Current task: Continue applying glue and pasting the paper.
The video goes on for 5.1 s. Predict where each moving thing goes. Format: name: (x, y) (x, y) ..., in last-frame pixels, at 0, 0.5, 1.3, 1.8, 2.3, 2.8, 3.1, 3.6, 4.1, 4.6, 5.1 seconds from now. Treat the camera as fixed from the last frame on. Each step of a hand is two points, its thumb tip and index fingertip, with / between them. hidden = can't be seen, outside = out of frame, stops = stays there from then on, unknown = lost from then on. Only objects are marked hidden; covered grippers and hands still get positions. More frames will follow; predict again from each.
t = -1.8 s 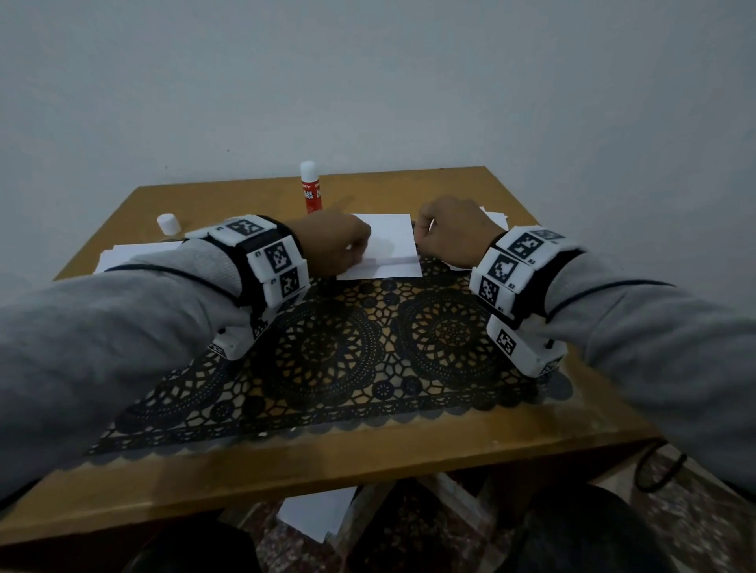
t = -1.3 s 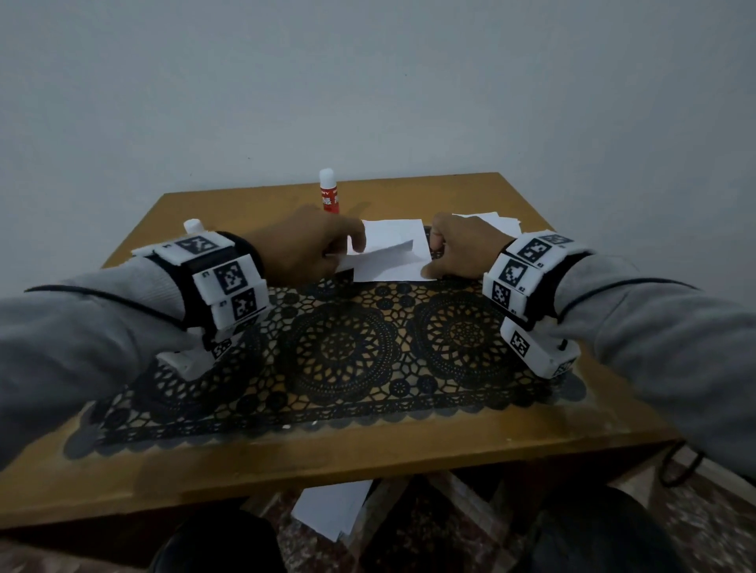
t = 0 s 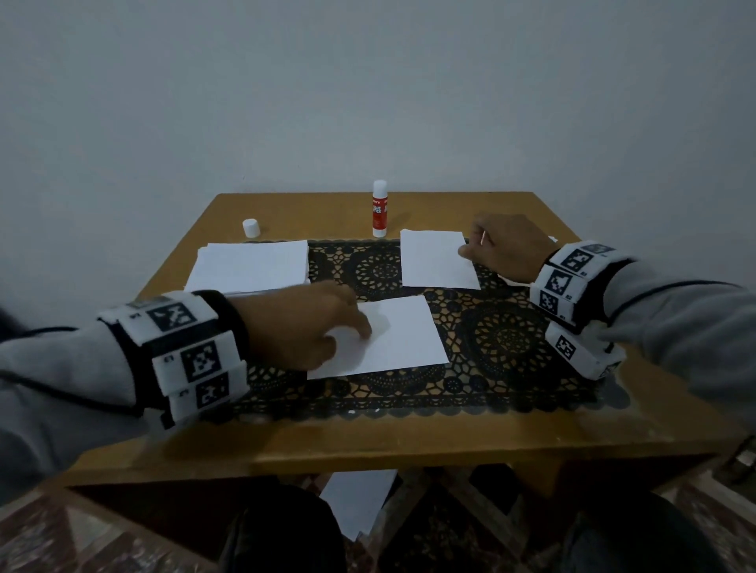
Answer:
red and white glue stick: (379, 209) (379, 208) (358, 264) (321, 278) (370, 278) (425, 272) (419, 273) (430, 308) (473, 316) (471, 296) (430, 276)
left hand: (334, 339)/(374, 328) (348, 338)/(388, 330) (390, 395)/(391, 338) (389, 392)/(387, 341) (388, 384)/(386, 343) (355, 354)/(402, 314) (354, 357)/(407, 308) (355, 358)/(406, 311) (361, 383)/(376, 292) (364, 314)/(357, 286) (358, 331)/(370, 303)
right hand: (460, 248)/(477, 250) (366, 222)/(384, 212) (348, 249)/(367, 260) (304, 289)/(317, 276) (356, 286)/(366, 271) (408, 280)/(424, 266) (404, 279)/(416, 267) (413, 326)/(430, 313) (452, 307)/(475, 308) (454, 292)/(474, 290) (417, 272)/(425, 271)

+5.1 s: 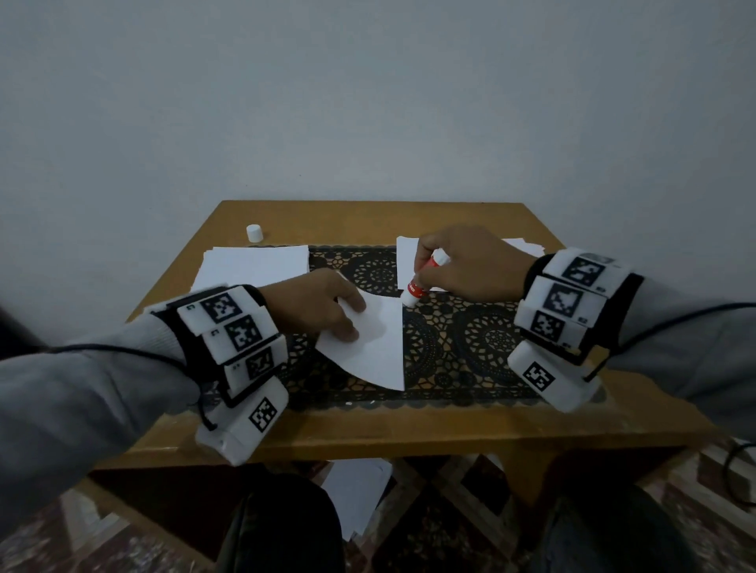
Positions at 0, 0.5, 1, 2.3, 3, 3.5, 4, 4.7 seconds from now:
red and white glue stick: (423, 279) (398, 276) (400, 287) (422, 341) (407, 304) (407, 335) (398, 244) (345, 209)
white paper sheet: (367, 336) (355, 341) (360, 346) (344, 350) (365, 337) stops
left hand: (355, 330)/(367, 305) (363, 353)/(371, 297) (374, 355)/(374, 305) (326, 301)/(358, 306) (340, 332)/(349, 320) (352, 344)/(355, 315) (352, 347)/(355, 315) (354, 343)/(358, 310)
right hand: (411, 275)/(418, 274) (394, 273)/(399, 274) (394, 284)/(397, 287) (408, 327)/(416, 345) (401, 298)/(410, 310) (396, 325)/(406, 336) (413, 244)/(413, 250) (347, 219)/(356, 207)

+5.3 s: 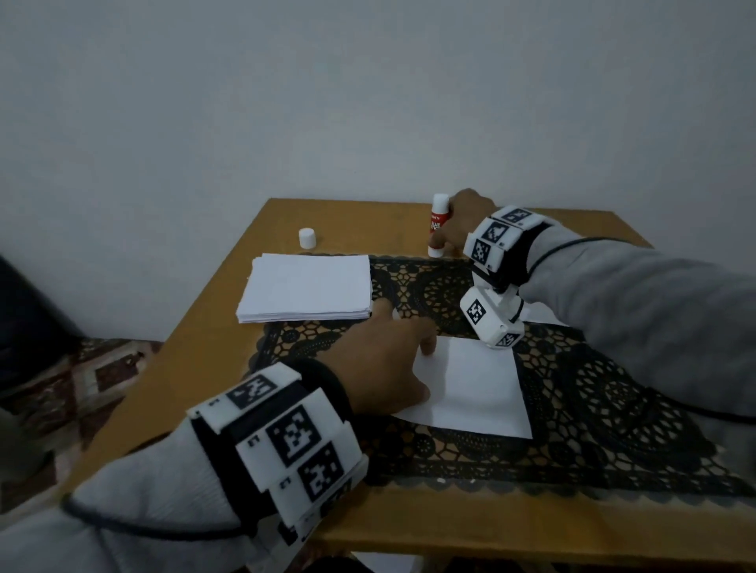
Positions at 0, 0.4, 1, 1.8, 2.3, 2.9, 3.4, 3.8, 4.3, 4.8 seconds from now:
white paper sheet: (673, 312) (673, 312) (673, 312) (656, 296) (667, 256) (518, 324) (467, 385) (459, 393) (456, 386) (451, 386)
left hand: (433, 390)/(438, 347) (432, 389)/(437, 346) (434, 394)/(438, 349) (435, 393)/(436, 348) (430, 358)/(427, 328) (403, 280)/(387, 293) (389, 336)/(358, 357) (388, 347)/(358, 361) (387, 340)/(352, 357) (387, 339)/(363, 353)
right hand: (432, 244)/(446, 229) (429, 242)/(445, 224) (560, 257)/(591, 273) (638, 277)/(652, 288) (666, 230)/(648, 216) (554, 293)/(561, 291) (516, 376)/(535, 385) (515, 382)/(533, 388) stops

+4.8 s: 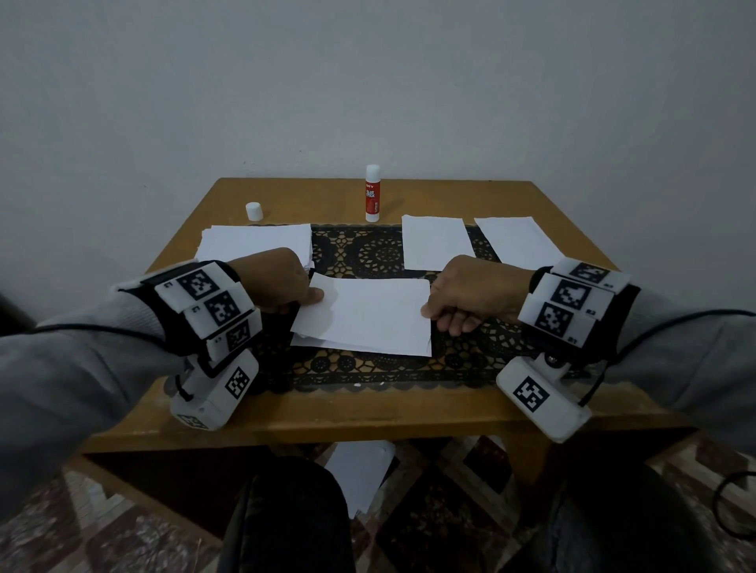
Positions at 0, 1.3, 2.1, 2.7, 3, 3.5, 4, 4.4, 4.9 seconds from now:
left hand: (321, 289)/(301, 301) (339, 339)/(358, 291) (341, 343)/(356, 294) (353, 340)/(357, 291) (390, 338)/(385, 294) (392, 358)/(378, 312) (368, 387)/(359, 323) (364, 401)/(346, 334) (415, 411)/(396, 342)
right hand: (424, 314)/(434, 320) (366, 379)/(376, 308) (375, 402)/(383, 324) (408, 357)/(401, 306) (419, 338)/(420, 288) stops

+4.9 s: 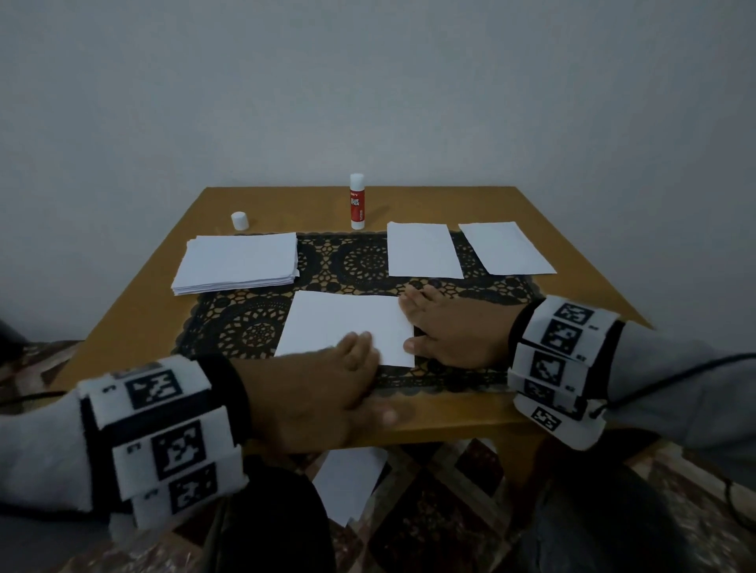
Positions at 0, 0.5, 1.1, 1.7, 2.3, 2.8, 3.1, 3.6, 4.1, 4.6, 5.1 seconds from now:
white paper sheet: (348, 324) (348, 324) (348, 324) (350, 324) (309, 286) (234, 241) (241, 257) stops
left hand: (395, 417)/(379, 349) (367, 351)/(348, 300) (339, 339)/(328, 288) (344, 309)/(325, 284) (279, 247)/(285, 246) (188, 245)/(182, 232) (202, 272)/(201, 262) (244, 253)/(242, 242) (402, 277)/(416, 240) (409, 264)/(420, 239) (425, 265)/(416, 218)
right hand: (405, 340)/(404, 294) (406, 340)/(405, 294) (406, 341)/(403, 294) (401, 338)/(403, 295) (366, 289)/(387, 293) (289, 232)/(290, 238) (291, 253)/(292, 255) (415, 236)/(423, 250) (470, 233)/(480, 247) (482, 222)/(485, 232) (470, 230)/(475, 234)

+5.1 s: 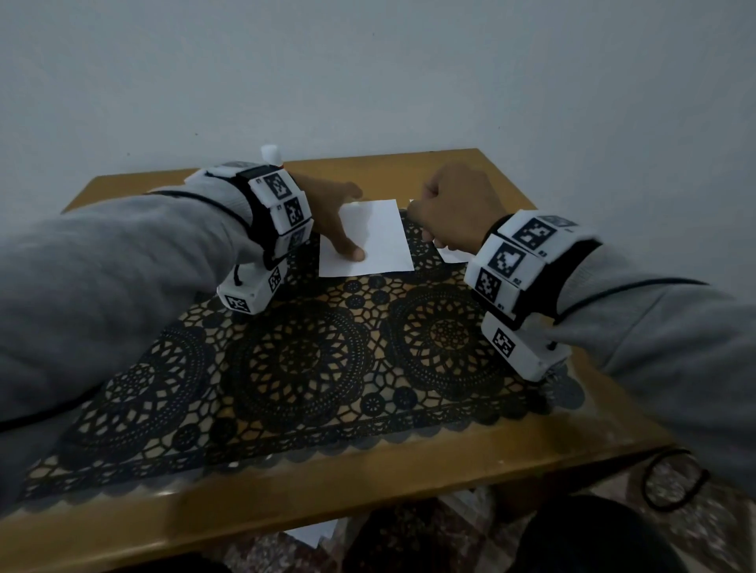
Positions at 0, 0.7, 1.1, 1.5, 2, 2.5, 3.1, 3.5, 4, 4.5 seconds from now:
red and white glue stick: (272, 155) (272, 155) (272, 155) (272, 155) (272, 155) (270, 181) (289, 171) (262, 260) (232, 298) (309, 277)
white paper sheet: (369, 237) (352, 228) (234, 324) (291, 342) (314, 348) stops
left hand: (365, 257)/(356, 196) (331, 210)/(333, 173) (216, 283)/(271, 265) (306, 286)/(347, 229) (264, 423)/(310, 318) (259, 414)/(300, 326) (256, 415)/(294, 323) (258, 461)/(285, 362) (258, 461)/(286, 358) (268, 461)/(292, 355)
right hand: (417, 209)/(423, 214) (419, 205)/(424, 219) (419, 209)/(432, 227) (414, 213)/(424, 238) (412, 223)/(425, 239) (267, 200)/(294, 175) (288, 180)/(312, 189) (263, 254)/(281, 262) (214, 301)/(237, 294) (295, 281)/(312, 275)

